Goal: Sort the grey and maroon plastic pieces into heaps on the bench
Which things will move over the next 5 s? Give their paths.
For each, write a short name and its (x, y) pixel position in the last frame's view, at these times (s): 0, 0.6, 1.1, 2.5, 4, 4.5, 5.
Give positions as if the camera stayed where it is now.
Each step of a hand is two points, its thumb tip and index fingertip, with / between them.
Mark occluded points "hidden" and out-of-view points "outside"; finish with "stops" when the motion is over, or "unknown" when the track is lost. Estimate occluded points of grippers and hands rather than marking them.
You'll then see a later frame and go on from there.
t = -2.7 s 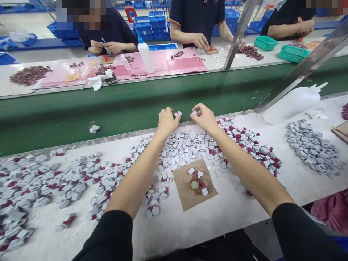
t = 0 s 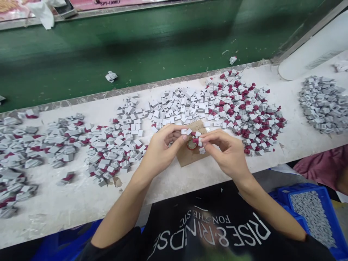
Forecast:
grey and maroon plastic piece: (200, 141) (217, 115) (209, 120) (199, 80) (111, 73) stops
grey and maroon plastic piece: (233, 60) (233, 60) (233, 60) (233, 60) (200, 146) stops
small grey plastic piece: (184, 132) (202, 118) (199, 121) hidden hidden hidden hidden
small grey plastic piece: hidden hidden hidden hidden hidden (171, 131) (179, 128)
left hand: (187, 135)/(189, 130) (207, 122)/(206, 118) (205, 127)/(204, 124) (194, 94)/(197, 85) (171, 134)/(171, 129) (170, 133)/(173, 131) (183, 130)/(178, 129)
right hand: (203, 141)/(201, 143) (217, 117)/(220, 120) (209, 123)/(207, 123) (197, 87)/(201, 84) (202, 145)/(199, 145) (200, 146)/(196, 147) (200, 147)/(195, 148)

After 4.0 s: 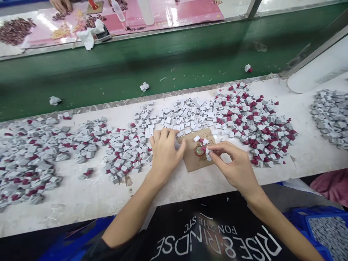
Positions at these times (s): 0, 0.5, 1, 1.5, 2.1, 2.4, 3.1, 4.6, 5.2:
grey and maroon plastic piece: (208, 152) (206, 151) (208, 152) (220, 137) (232, 124) (235, 120) (235, 120) (170, 76) (159, 84)
grey and maroon plastic piece: (248, 68) (248, 68) (248, 68) (248, 68) (248, 68) (248, 68) (248, 68) (195, 79) (218, 125)
small grey plastic piece: hidden (181, 136) (189, 134) (191, 129) (204, 125) (207, 123) (210, 127) hidden hidden
left hand: (181, 139)/(180, 135) (179, 139)/(183, 137) (192, 137)/(188, 135) (196, 134)/(196, 128) (209, 126)/(206, 125) (215, 126)/(209, 123) (220, 132)/(214, 128) (172, 86)/(170, 83) (178, 107)/(180, 107)
right hand: (210, 152)/(207, 151) (208, 152)/(204, 153) (208, 153)/(203, 154) (218, 139)/(219, 138) (222, 128)/(221, 124) (223, 126)/(222, 123) (220, 130)/(220, 125) (189, 81)/(191, 74) (221, 125)/(220, 123)

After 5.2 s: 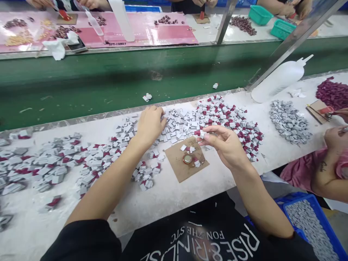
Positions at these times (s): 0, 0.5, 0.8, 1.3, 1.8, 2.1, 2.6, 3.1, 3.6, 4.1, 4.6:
grey and maroon plastic piece: (200, 134) (193, 161) (192, 160) (197, 150) (200, 140) (198, 141) (187, 124) (155, 91) (134, 99) stops
grey and maroon plastic piece: (215, 86) (215, 86) (215, 86) (215, 86) (215, 86) (215, 86) (215, 86) (166, 91) (191, 123) (198, 155) (196, 161)
small grey plastic piece: (164, 117) (175, 140) (177, 156) (184, 145) (192, 139) (192, 140) (184, 126) hidden hidden hidden hidden
left hand: (163, 118)/(165, 118) (177, 143)/(178, 142) (176, 159)/(180, 157) (188, 151)/(187, 145) (200, 144)/(196, 139) (200, 145)/(196, 140) (191, 131)/(186, 128) (153, 94)/(150, 92) (196, 127)/(191, 122) (180, 125)/(183, 121) (181, 116)/(182, 114)
right hand: (203, 134)/(203, 131) (195, 160)/(192, 162) (196, 159)/(192, 162) (201, 150)/(202, 149) (205, 140)/(206, 139) (203, 141)/(204, 140) (190, 126)/(191, 126) (166, 96)/(161, 94) (187, 131)/(189, 127) (201, 155)/(199, 156) (197, 160)/(193, 162)

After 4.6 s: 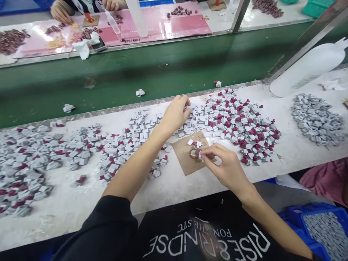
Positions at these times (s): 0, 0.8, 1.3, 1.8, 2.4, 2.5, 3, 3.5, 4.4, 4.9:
grey and maroon plastic piece: (200, 154) (197, 153) (210, 129) (212, 126) (199, 127) (192, 128) (158, 119) (135, 91) (98, 93) (98, 93)
grey and maroon plastic piece: (218, 84) (218, 84) (218, 84) (218, 84) (218, 84) (218, 84) (218, 84) (157, 94) (201, 155) (197, 156)
small grey plastic piece: (189, 109) (182, 134) (198, 129) (201, 128) (196, 132) (194, 134) (178, 126) hidden hidden hidden
left hand: (189, 110)/(190, 107) (186, 133)/(188, 133) (200, 132)/(200, 129) (206, 131)/(203, 128) (204, 139)/(202, 135) (202, 139)/(202, 136) (183, 131)/(184, 129) (144, 98)/(140, 97) (186, 126)/(184, 128) (188, 132)/(188, 131)
right hand: (202, 154)/(198, 156) (201, 154)/(197, 157) (215, 130)/(216, 129) (213, 130)/(213, 129) (205, 135)/(206, 133) (203, 136)/(204, 135) (184, 130)/(187, 130) (155, 96)/(151, 93) (203, 154)/(196, 154) (200, 156)/(194, 156)

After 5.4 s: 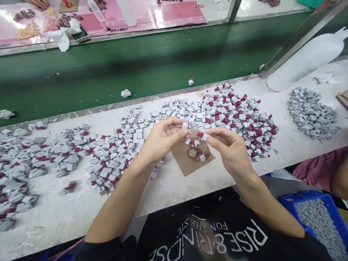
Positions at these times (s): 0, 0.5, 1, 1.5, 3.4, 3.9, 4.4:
grey and maroon plastic piece: (203, 136) (206, 124) (190, 127) (138, 94) hidden (108, 79) (108, 79)
grey and maroon plastic piece: (191, 82) (191, 82) (191, 82) (158, 89) (210, 133) (206, 144) (196, 152)
small grey plastic piece: (185, 126) (196, 124) (189, 131) hidden hidden hidden hidden
small grey plastic piece: hidden hidden hidden hidden hidden (174, 119) (178, 135)
left hand: (192, 131)/(187, 124) (203, 128)/(199, 124) (197, 136)/(194, 131) (142, 98)/(138, 99) unknown
right hand: (205, 137)/(204, 135) (209, 126)/(208, 124) (195, 133)/(194, 132) (157, 90)/(157, 86) (204, 151)/(199, 141) (201, 147)/(200, 145) (199, 154)/(197, 157)

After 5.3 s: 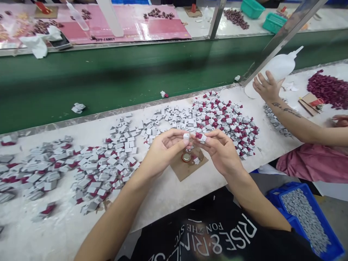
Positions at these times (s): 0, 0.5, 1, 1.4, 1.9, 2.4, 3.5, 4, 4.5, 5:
grey and maroon plastic piece: (201, 137) (194, 137) (154, 138) (100, 101) (133, 88) hidden (97, 106) stops
grey and maroon plastic piece: (164, 94) (164, 94) (164, 94) hidden hidden hidden (218, 145) (217, 163) (194, 159) (193, 160)
small grey plastic piece: (186, 136) (188, 136) (165, 136) hidden hidden hidden hidden hidden hidden hidden
small grey plastic piece: hidden hidden hidden hidden hidden hidden (159, 112) (174, 168) (176, 172) (177, 165)
left hand: (192, 139)/(189, 134) (195, 140)/(191, 136) (174, 142)/(170, 137) (111, 105)/(105, 103) (134, 93)/(132, 94) unknown
right hand: (204, 136)/(205, 137) (198, 137)/(200, 138) (171, 137)/(176, 139) (119, 97)/(123, 95) (193, 78)/(198, 73) (207, 89)/(204, 87) (222, 149)/(218, 142) (217, 164)/(215, 158) (196, 158)/(190, 158) (197, 159)/(190, 161)

